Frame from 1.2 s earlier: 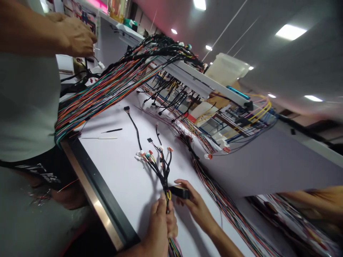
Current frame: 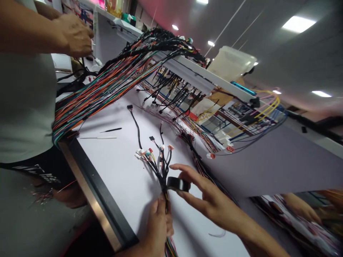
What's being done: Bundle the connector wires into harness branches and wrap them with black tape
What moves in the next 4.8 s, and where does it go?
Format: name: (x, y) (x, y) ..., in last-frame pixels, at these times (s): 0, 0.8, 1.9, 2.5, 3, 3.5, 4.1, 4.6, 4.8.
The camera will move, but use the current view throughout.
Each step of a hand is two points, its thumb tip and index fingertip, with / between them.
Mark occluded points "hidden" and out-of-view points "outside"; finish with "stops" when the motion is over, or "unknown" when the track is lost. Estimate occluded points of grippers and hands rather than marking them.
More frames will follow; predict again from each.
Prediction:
black-taped wire harness with connectors: (165, 193) (170, 193) (172, 196) (176, 203) (179, 209) (172, 200) (169, 184) (173, 194) (174, 192)
roll of black tape: (178, 185) (158, 191) (168, 199) (181, 209) (195, 219) (181, 214) (167, 209) (162, 212) (161, 208)
left hand: (163, 192)/(168, 206) (172, 195)/(176, 202) (183, 199)/(173, 219) unknown
right hand: (179, 189)/(172, 168) (177, 198)/(173, 204) (183, 202)/(176, 199) unknown

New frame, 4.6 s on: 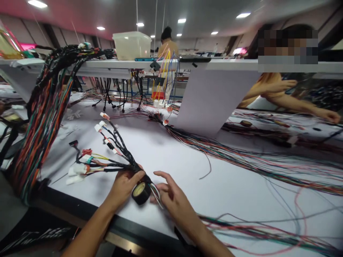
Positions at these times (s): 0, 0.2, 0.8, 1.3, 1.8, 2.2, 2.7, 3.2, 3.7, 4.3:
black-taped wire harness with connectors: (141, 174) (144, 172) (145, 178) (144, 180) (148, 176) (149, 183) (149, 182) (152, 180) (159, 193) (164, 194)
roll of black tape: (141, 193) (142, 190) (143, 194) (160, 183) (150, 198) (165, 186) (167, 197) (160, 204) (173, 203) (183, 197)
left hand: (145, 171)/(144, 174) (146, 166)/(145, 171) (145, 170)/(150, 175) (139, 170)/(145, 177) (150, 169)/(154, 172) (154, 177)/(163, 181) (151, 173)/(156, 182) (149, 170)/(156, 172) (163, 185)/(172, 188) (162, 183)/(171, 192)
right hand: (154, 191)/(148, 177) (154, 197)/(143, 179) (158, 189)/(152, 179) (159, 185)/(155, 183) (159, 202)/(146, 189) (164, 186)/(159, 187) (170, 199)/(161, 188) (172, 209)/(156, 193) (176, 193)/(172, 194) (181, 194)/(178, 196)

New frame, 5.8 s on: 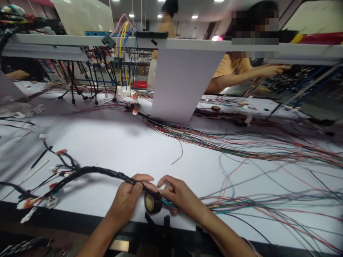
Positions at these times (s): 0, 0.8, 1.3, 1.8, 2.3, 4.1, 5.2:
black-taped wire harness with connectors: (140, 186) (145, 191) (142, 190) (139, 197) (125, 206) hidden hidden
roll of black tape: (152, 203) (171, 177) (179, 165) (186, 150) stops
left hand: (142, 180)/(154, 185) (153, 185)/(158, 192) (147, 186)/(151, 188) (142, 190)/(148, 195) (95, 177)/(96, 201) unknown
right hand: (160, 190)/(159, 190) (163, 191)/(164, 193) (176, 165)/(171, 163) (153, 202)/(152, 205) (141, 207)/(148, 217) unknown

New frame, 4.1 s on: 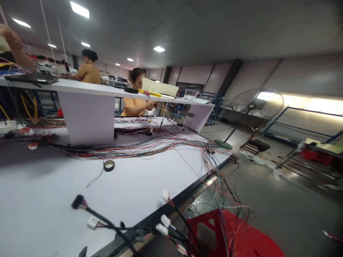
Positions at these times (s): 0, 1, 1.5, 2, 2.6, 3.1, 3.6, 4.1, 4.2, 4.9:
roll of black tape: (109, 166) (109, 166) (109, 166) (109, 166) (109, 166) (109, 166) (109, 166) (95, 170) (81, 174) (23, 170)
loose multicolored wire bundle with connectors: (126, 152) (126, 152) (126, 152) (126, 156) (78, 194) (71, 194) (119, 214) (109, 217) (109, 218) (95, 230)

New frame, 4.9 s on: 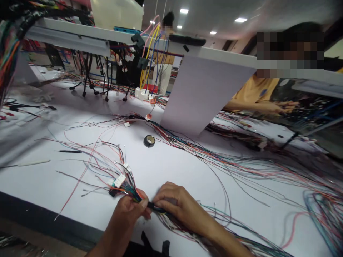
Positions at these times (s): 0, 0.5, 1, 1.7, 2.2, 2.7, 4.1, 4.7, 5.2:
loose multicolored wire bundle with connectors: (161, 211) (155, 209) (161, 211) (158, 209) (167, 216) (176, 208) (156, 191) (179, 209) (185, 196)
left hand: (149, 196)/(146, 199) (149, 198)/(147, 201) (150, 197)/(147, 201) (149, 196)/(148, 199) (150, 200)/(148, 206) (171, 212)/(170, 213) (153, 180)/(144, 197) (173, 209)/(177, 216) (187, 192)/(187, 190)

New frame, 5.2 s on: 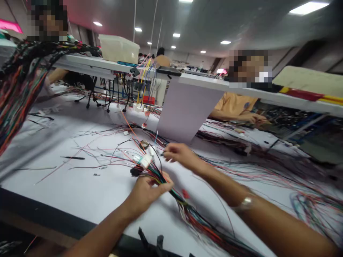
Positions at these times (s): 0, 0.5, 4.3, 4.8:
loose multicolored wire bundle with connectors: (180, 200) (171, 190) (195, 157) hidden
left hand: (172, 183)/(173, 183) (149, 165)/(149, 165) (157, 159)/(145, 166) (164, 183)/(161, 177)
right hand: (162, 154)/(164, 159) outside (261, 142)/(253, 148) unknown

